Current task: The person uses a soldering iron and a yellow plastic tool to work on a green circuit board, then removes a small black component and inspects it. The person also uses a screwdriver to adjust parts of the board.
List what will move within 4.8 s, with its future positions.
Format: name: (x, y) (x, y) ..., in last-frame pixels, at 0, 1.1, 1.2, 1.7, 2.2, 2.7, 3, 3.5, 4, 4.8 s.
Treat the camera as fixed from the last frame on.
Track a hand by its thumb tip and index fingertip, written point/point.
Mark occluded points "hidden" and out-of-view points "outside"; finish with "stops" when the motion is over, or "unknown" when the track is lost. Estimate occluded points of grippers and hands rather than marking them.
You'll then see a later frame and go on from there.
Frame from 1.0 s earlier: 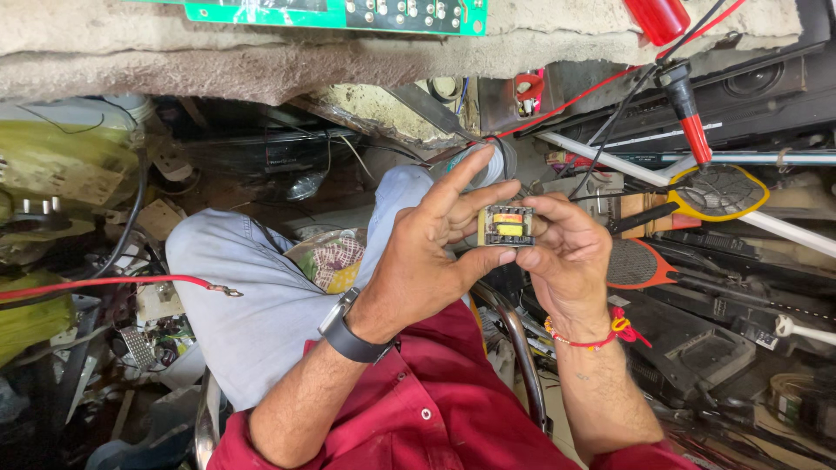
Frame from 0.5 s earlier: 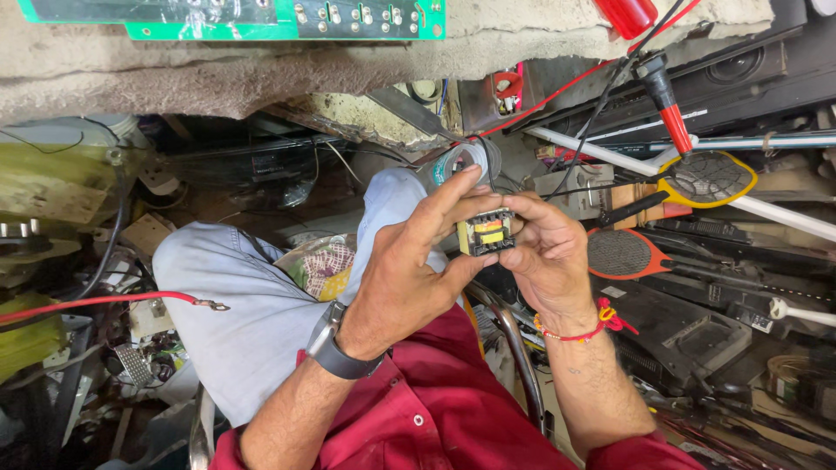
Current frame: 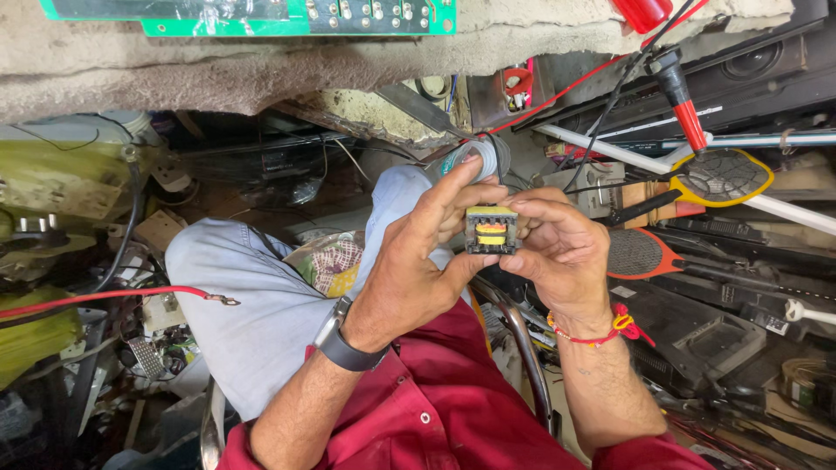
left hand: (491, 259)/(476, 156) (494, 259)/(448, 145) (491, 258)/(449, 143) (481, 259)/(448, 144) (475, 250)/(456, 170) (468, 244)/(461, 182) (465, 246)/(470, 188) (493, 272)/(456, 180) (491, 277)/(461, 176) (494, 269)/(457, 179)
right hand: (505, 261)/(518, 208) (510, 262)/(518, 209) (507, 261)/(518, 208) (498, 269)/(515, 216) (501, 265)/(518, 224) (502, 259)/(519, 226) (499, 258)/(519, 231) (514, 272)/(517, 219) (505, 280)/(519, 228) (507, 270)/(515, 218)

